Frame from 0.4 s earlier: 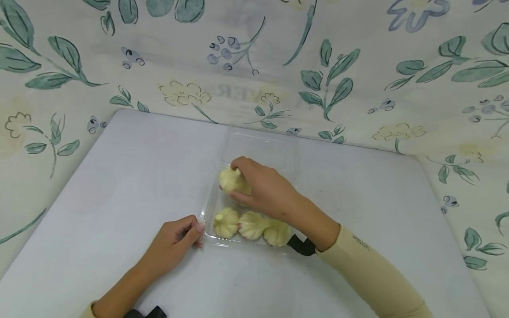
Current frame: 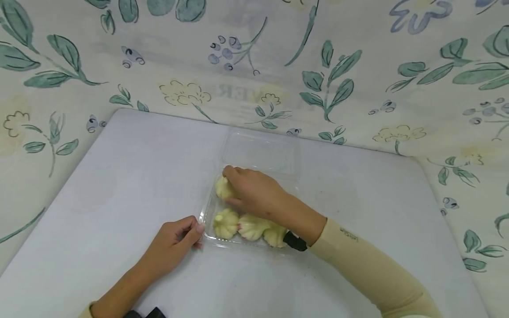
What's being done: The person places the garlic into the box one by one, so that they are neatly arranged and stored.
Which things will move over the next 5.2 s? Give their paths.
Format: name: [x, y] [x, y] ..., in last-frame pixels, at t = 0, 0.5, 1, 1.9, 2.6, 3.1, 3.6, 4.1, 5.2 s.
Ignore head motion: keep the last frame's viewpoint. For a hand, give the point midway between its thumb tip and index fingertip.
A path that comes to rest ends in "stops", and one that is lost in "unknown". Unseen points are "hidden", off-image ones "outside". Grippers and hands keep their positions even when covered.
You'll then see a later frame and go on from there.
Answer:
pale garlic bulb: [225, 188] [226, 196] [241, 194] stops
left hand: [195, 234] [195, 234] [185, 224] [207, 154] [215, 156] [215, 156] [214, 159] [212, 160] [208, 159]
right hand: [221, 189] [228, 195] [260, 179] [302, 161] [298, 165] [298, 166] [300, 162] [262, 203] [245, 229]

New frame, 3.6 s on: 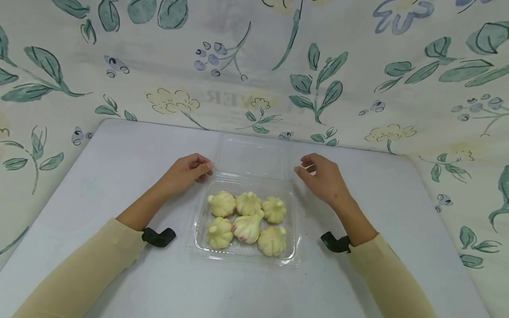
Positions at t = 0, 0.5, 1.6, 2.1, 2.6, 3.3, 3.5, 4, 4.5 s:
pink-streaked garlic bulb: [247, 228] [247, 228] [241, 236] [250, 242] stops
clear plastic clamshell box: [247, 217] [247, 217] [247, 217] [247, 217] [247, 217] [249, 222] [249, 222] [250, 232] [249, 234]
left hand: [206, 166] [203, 167] [199, 167] [203, 165] [208, 159] [202, 165] [200, 175] [191, 198] [196, 210]
right hand: [293, 166] [255, 210] [239, 238] [287, 170] [299, 166] [300, 169] [303, 181] [302, 213] [296, 229]

